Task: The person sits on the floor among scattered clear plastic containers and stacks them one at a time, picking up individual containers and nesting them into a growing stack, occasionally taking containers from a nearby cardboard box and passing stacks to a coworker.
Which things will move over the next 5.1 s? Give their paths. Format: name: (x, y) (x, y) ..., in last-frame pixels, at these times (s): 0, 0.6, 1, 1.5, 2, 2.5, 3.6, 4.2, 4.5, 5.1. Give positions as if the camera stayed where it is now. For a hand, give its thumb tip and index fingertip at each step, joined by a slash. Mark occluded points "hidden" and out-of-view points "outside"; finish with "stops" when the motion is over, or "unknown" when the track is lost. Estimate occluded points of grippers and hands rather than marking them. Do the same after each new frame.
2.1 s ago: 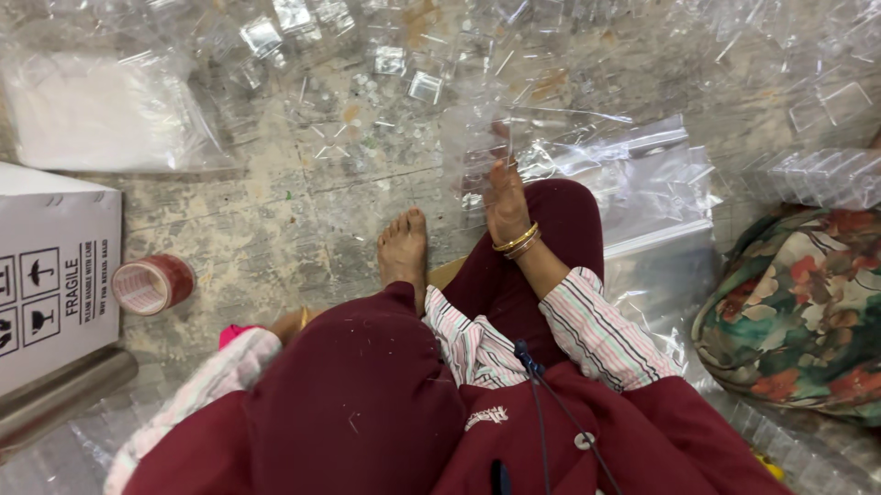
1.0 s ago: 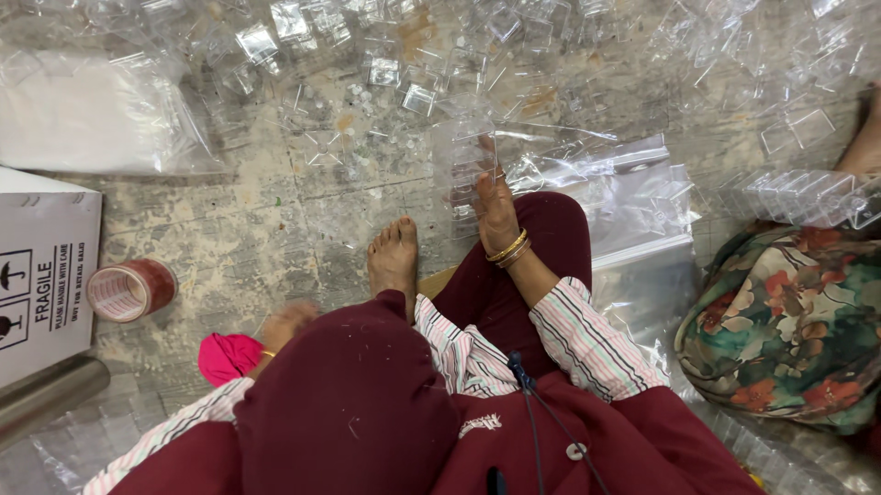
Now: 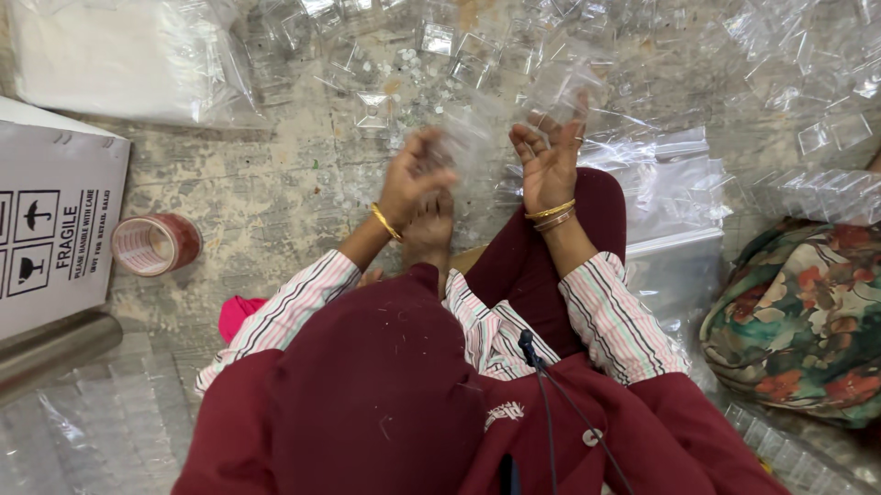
stack of clear plastic containers: (553, 110) (471, 152) (467, 158) (473, 160) (541, 130) (510, 139) (473, 162) (450, 165) (454, 169) (457, 175)
clear plastic container: (465, 133) (463, 115) hidden hidden hidden hidden hidden hidden hidden hidden
left hand: (454, 175)/(442, 129) (467, 165)/(445, 124) (452, 140)/(441, 112) (469, 162)/(440, 111) (464, 210)/(464, 147) (473, 202)/(440, 156) (384, 118)/(369, 84) (429, 150)/(407, 98) (438, 178)/(417, 102) (460, 207)/(450, 141)
right hand: (575, 127)/(579, 97) (479, 172)/(494, 123) (472, 167)/(485, 116) (485, 160)/(488, 118) (581, 125)/(579, 96) (535, 136)/(556, 95) (483, 155)/(490, 113) (458, 188)/(462, 136) (522, 165)/(527, 110) (512, 178)/(525, 115)

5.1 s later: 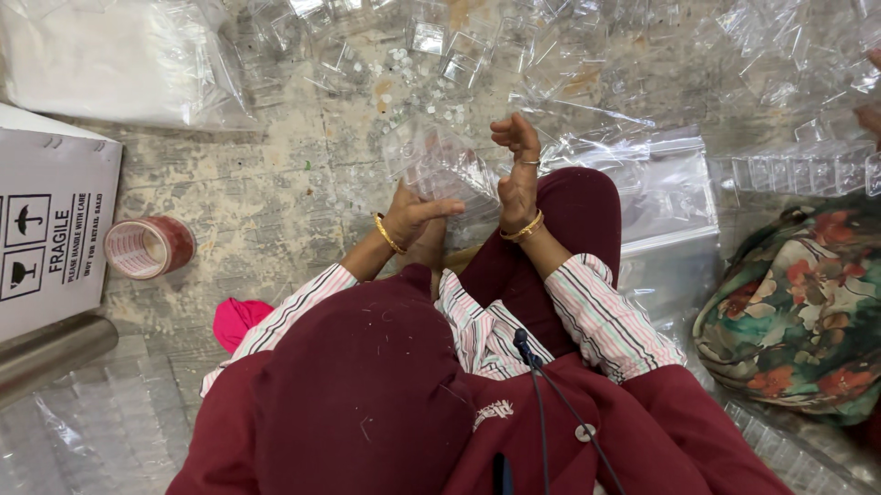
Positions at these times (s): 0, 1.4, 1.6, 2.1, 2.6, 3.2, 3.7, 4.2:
stack of clear plastic containers: (447, 176) (245, 157) stops
left hand: (453, 208)/(444, 140) (392, 189)/(387, 172) (351, 189)/(339, 172) (351, 185)/(345, 165) (372, 186)/(354, 166) (368, 177)/(353, 163) (373, 177)/(358, 163) (376, 175)/(361, 162)
right hand: (505, 178)/(518, 114) outside outside outside outside (859, 179)/(858, 119) (867, 190)/outside outside/(879, 129)

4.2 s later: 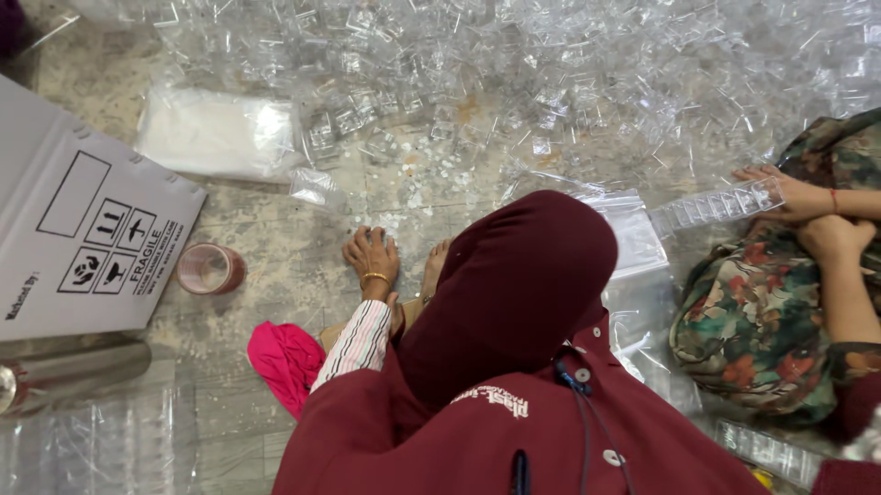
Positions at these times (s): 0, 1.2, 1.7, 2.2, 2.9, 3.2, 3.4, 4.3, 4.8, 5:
second stack of clear plastic containers: hidden hidden hidden (511, 189) (515, 187) (506, 197) (511, 204) (499, 200) (475, 209) (474, 210)
clear plastic container: hidden hidden (442, 170) (442, 169) (470, 193) (481, 205) hidden hidden hidden hidden
clear plastic container: hidden hidden hidden hidden hidden hidden hidden (441, 128) (448, 167) (464, 194)
left hand: (393, 235)/(381, 225) (476, 172)/(486, 126) (466, 186)/(465, 175) (451, 176)/(448, 156) (473, 187)/(469, 177) (485, 197)/(477, 186) (486, 208)/(486, 180) (431, 130)/(433, 101) (437, 150)/(454, 150) (461, 170)/(470, 177)
right hand: (759, 205)/(745, 177) (494, 210)/(495, 201) (487, 203)/(501, 186) (507, 195)/(526, 172) (523, 193)/(531, 170) (510, 201)/(522, 173) (522, 196)/(532, 176) (493, 210)/(508, 172) (478, 235)/(492, 177) (480, 226)/(494, 176)

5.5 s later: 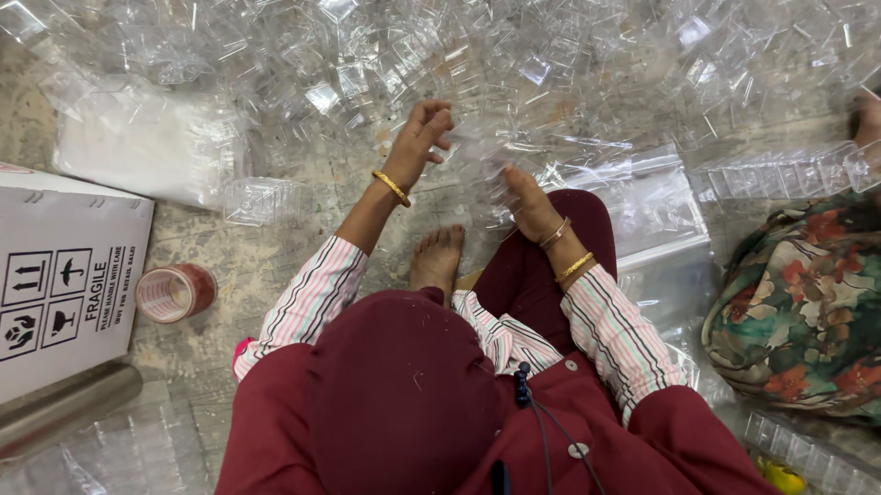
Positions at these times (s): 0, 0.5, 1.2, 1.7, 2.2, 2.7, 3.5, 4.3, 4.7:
second stack of clear plastic containers: (496, 176) (516, 165) (485, 178) (487, 163) (497, 171) (519, 159) (522, 150) (512, 158) (512, 155)
clear plastic container: hidden (411, 141) (417, 104) (475, 131) hidden hidden hidden hidden hidden
left hand: (445, 118)/(449, 112) (435, 180)/(431, 143) (435, 124)/(399, 90) (494, 170)/(454, 100) (511, 181)/(478, 110) (534, 225)/(522, 153) (526, 215)/(525, 183) (397, 172)/(367, 147) (296, 193)/(220, 195)
right hand: (511, 167)/(484, 162) (555, 144)/(505, 145) (490, 176)/(493, 147) (513, 165)/(499, 136) (531, 154)/(511, 128) (549, 144)/(516, 130) (555, 141)/(535, 119) (548, 144)/(535, 117) (542, 142)/(534, 111)

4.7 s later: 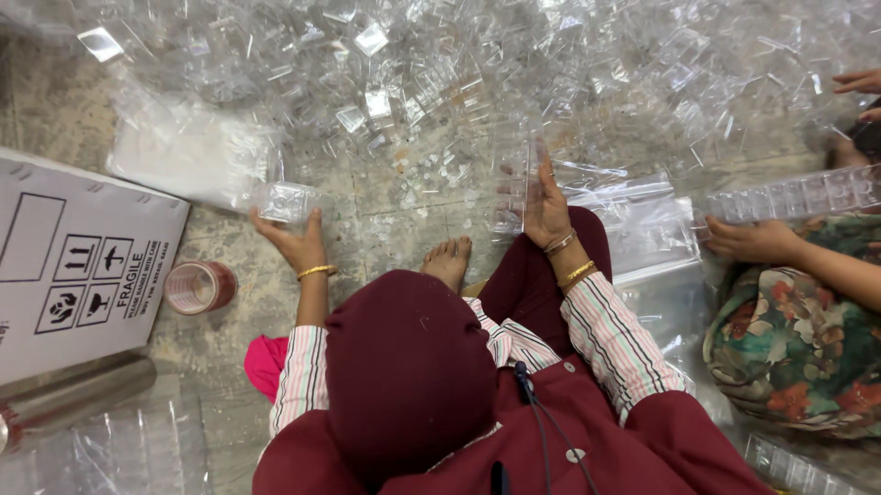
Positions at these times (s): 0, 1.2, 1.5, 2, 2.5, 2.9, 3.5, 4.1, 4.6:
stack of clear plastic containers: (286, 203) (568, 171) (728, 233) (762, 308) (725, 419) (686, 439) (431, 307) (293, 302) (277, 287)
second stack of clear plastic containers: (518, 179) (652, 250) hidden hidden hidden hidden hidden hidden hidden
left hand: (317, 205)/(249, 203) (569, 233)/(568, 61) (720, 322)/(761, 170) (570, 265)/(587, 120) (515, 356)/(526, 290) (543, 371)/(520, 291) (467, 358)/(453, 286) (449, 336)/(449, 281) (438, 314)/(436, 266)
right hand: (545, 167)/(538, 141) (653, 306)/(720, 297) (669, 329)/(753, 319) (751, 354)/(823, 360) outside outside (699, 209)/(724, 186) (625, 280)/(631, 274) (636, 295)/(645, 298)

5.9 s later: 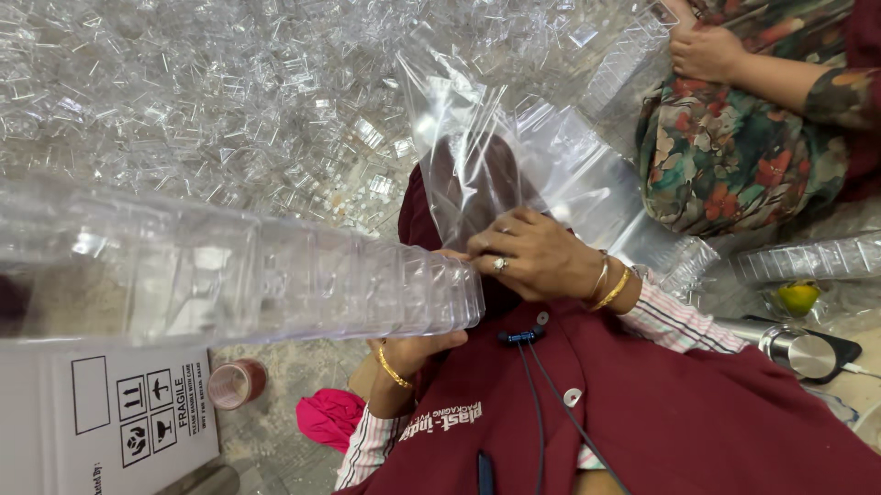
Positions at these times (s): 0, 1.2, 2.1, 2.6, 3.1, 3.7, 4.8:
stack of clear plastic containers: (275, 279) (303, 250) (266, 245) (251, 232) (488, 209) (472, 167) (569, 160)
clear plastic bag: (461, 151) (564, 151) (549, 180) (517, 174) (548, 55) (581, 62) (618, 84)
left hand: (474, 336)/(455, 262) (475, 325)/(456, 274) (475, 331)/(453, 259) (442, 318)/(420, 266) (438, 306)/(404, 242) (413, 274)/(360, 233) (497, 248)/(461, 225)
right hand: (491, 276)/(477, 265) (581, 91)/(580, 100) (618, 117)/(636, 127) (597, 154)/(576, 147) (639, 76)/outside (631, 129)/(556, 42) (535, 250)/(468, 195)

